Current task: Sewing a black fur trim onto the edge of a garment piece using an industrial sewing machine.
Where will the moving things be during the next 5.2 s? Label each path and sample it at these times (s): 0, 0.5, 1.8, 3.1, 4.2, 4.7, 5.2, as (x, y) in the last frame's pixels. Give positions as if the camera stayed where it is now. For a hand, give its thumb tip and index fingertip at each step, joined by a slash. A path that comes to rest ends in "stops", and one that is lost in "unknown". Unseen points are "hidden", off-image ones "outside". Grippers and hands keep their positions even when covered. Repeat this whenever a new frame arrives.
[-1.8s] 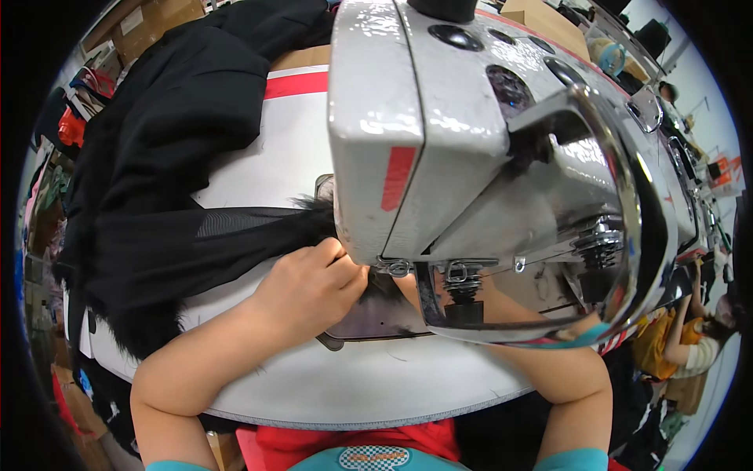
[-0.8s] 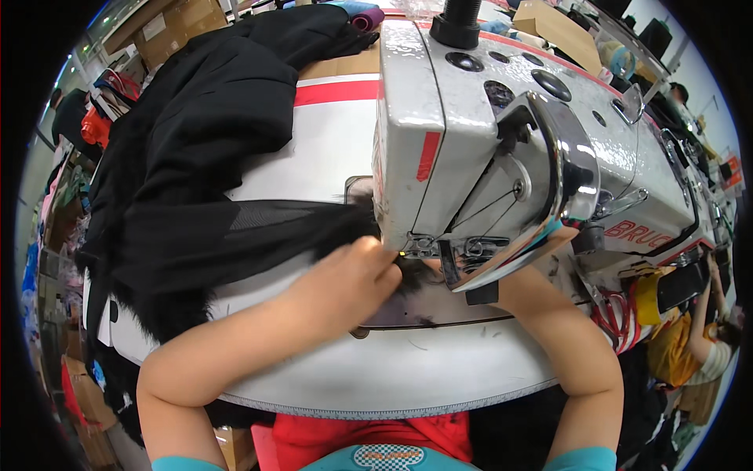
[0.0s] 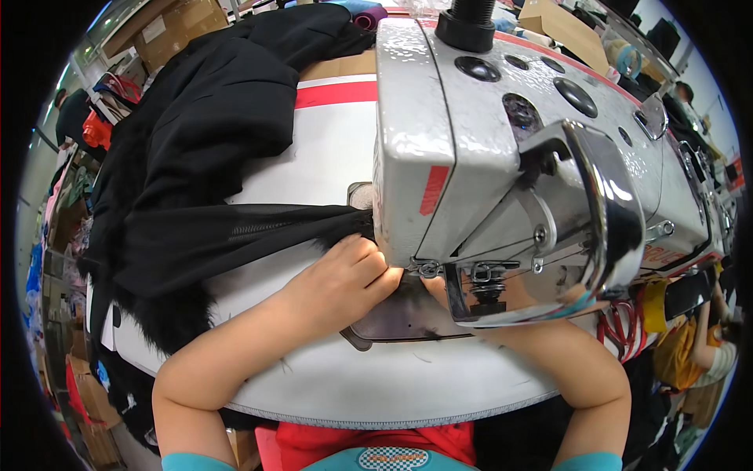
left hand: (370, 295)/(389, 273) (371, 309)/(388, 281) (378, 295)/(389, 278) (373, 296)/(387, 278) (369, 295)/(385, 276) (368, 318)/(381, 299) (371, 321)/(384, 301)
right hand: (434, 305)/(428, 281) (439, 307)/(422, 293) (433, 304)/(417, 288) (443, 299)/(433, 286) (432, 289)/(425, 277) (438, 312)/(423, 291) (446, 313)/(423, 282)

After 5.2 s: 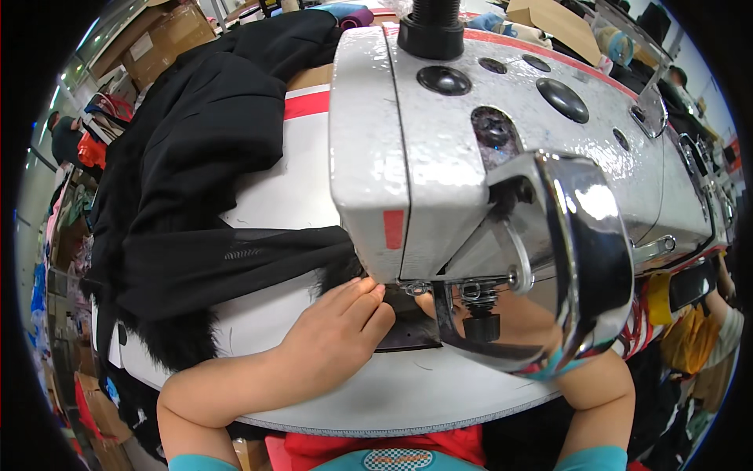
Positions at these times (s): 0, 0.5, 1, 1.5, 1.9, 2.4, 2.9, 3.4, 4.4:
black garment with fur-trimmed sheer sleeves: (238, 257) (232, 256) (223, 262) stops
yellow-handled thread snips: hidden hidden hidden hidden (429, 329) (422, 284) (427, 363) (418, 280) (414, 278)
left hand: (368, 331)/(380, 312) (378, 283)/(358, 269) (357, 289)/(331, 234) (389, 286)/(389, 266) (382, 280)/(389, 261) (384, 289)/(389, 263) (386, 291)/(389, 263) (385, 289)/(390, 261) (381, 282)/(390, 262)
right hand: (445, 320)/(420, 288) (433, 338)/(416, 331) (732, 216)/(732, 201) (560, 377)/(543, 365) (408, 360)/(401, 294) (439, 308)/(424, 260) (438, 335)/(418, 323) (426, 296)/(420, 282) (422, 289)/(415, 274)

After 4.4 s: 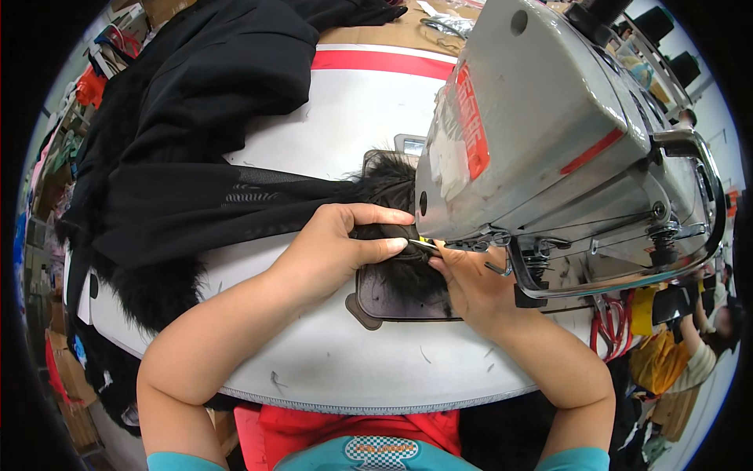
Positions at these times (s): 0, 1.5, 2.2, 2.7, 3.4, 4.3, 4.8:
yellow-handled thread snips: (431, 248) (448, 276) (447, 270) (442, 254) (432, 264) (434, 284) (439, 255)
left hand: (401, 247)/(409, 228) (405, 256)/(411, 237) (399, 258)/(410, 245) (396, 253)/(400, 238) (399, 256)/(408, 234) stops
right hand: (435, 261)/(433, 245) (438, 269)/(432, 243) (438, 269)/(442, 239) (445, 263)/(449, 259) (439, 276)/(438, 251) (431, 281)/(427, 237) (438, 272)/(443, 261)

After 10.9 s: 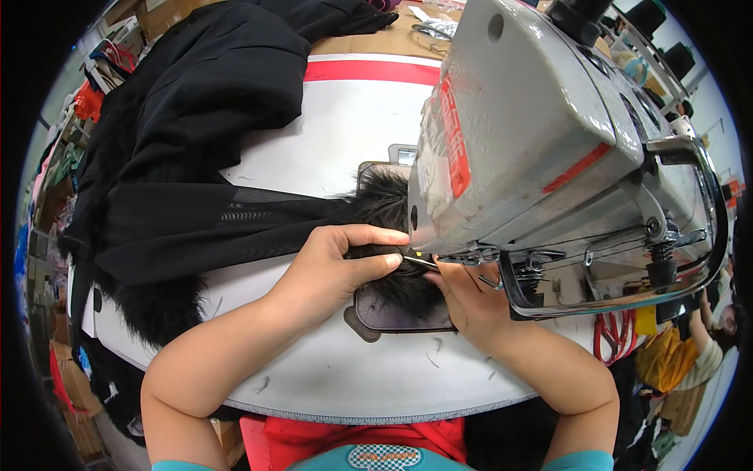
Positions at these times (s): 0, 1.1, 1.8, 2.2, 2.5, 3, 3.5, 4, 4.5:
black garment with fur-trimmed sheer sleeves: (226, 223) (226, 224) (235, 222) (239, 227) (241, 229) (238, 222) stops
sewing machine handwheel: hidden hidden (720, 241) (732, 261) hidden hidden hidden hidden hidden
left hand: (396, 263)/(408, 246) (362, 291)/(378, 258) (379, 289)/(397, 272) (385, 293)/(408, 274) (390, 303)/(411, 283) (383, 296)/(400, 279) (387, 290)/(407, 273) (386, 277)/(409, 259) (384, 280)/(392, 270)
right hand: (416, 289)/(414, 277) (533, 293)/(531, 265) (728, 235)/(726, 225) (703, 291)/(714, 270) (454, 309)/(434, 291) (446, 297)/(434, 278) (442, 294)/(436, 279) (434, 283)/(424, 256) (439, 282)/(430, 266)

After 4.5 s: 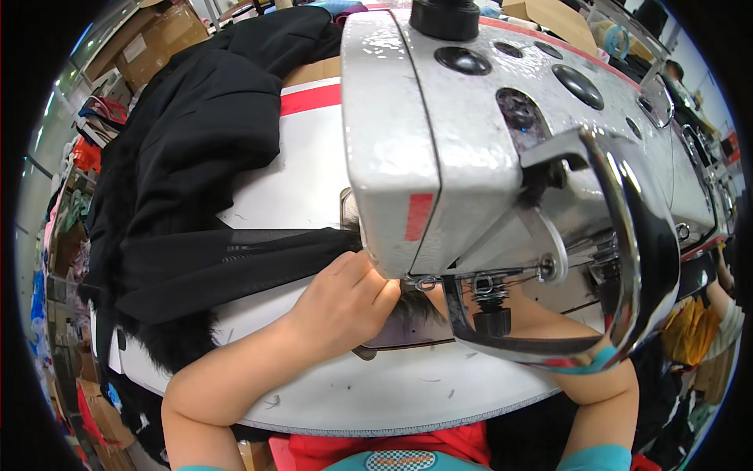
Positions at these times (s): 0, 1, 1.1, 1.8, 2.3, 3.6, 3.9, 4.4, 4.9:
left hand: (376, 299)/(382, 289) (377, 297)/(385, 284) (378, 294)/(385, 283) (368, 298)/(381, 278) (377, 314)/(383, 302) (403, 303)/(394, 303) (375, 310)/(388, 290) (375, 303)/(387, 284) (381, 298)/(386, 282)
right hand: (435, 294)/(423, 279) (438, 284)/(433, 268) (438, 281)/(433, 272) (454, 295)/(453, 296) (439, 309)/(432, 302) (448, 291)/(428, 262) (447, 299)/(433, 274) (438, 301)/(434, 289) (435, 286)/(432, 281)

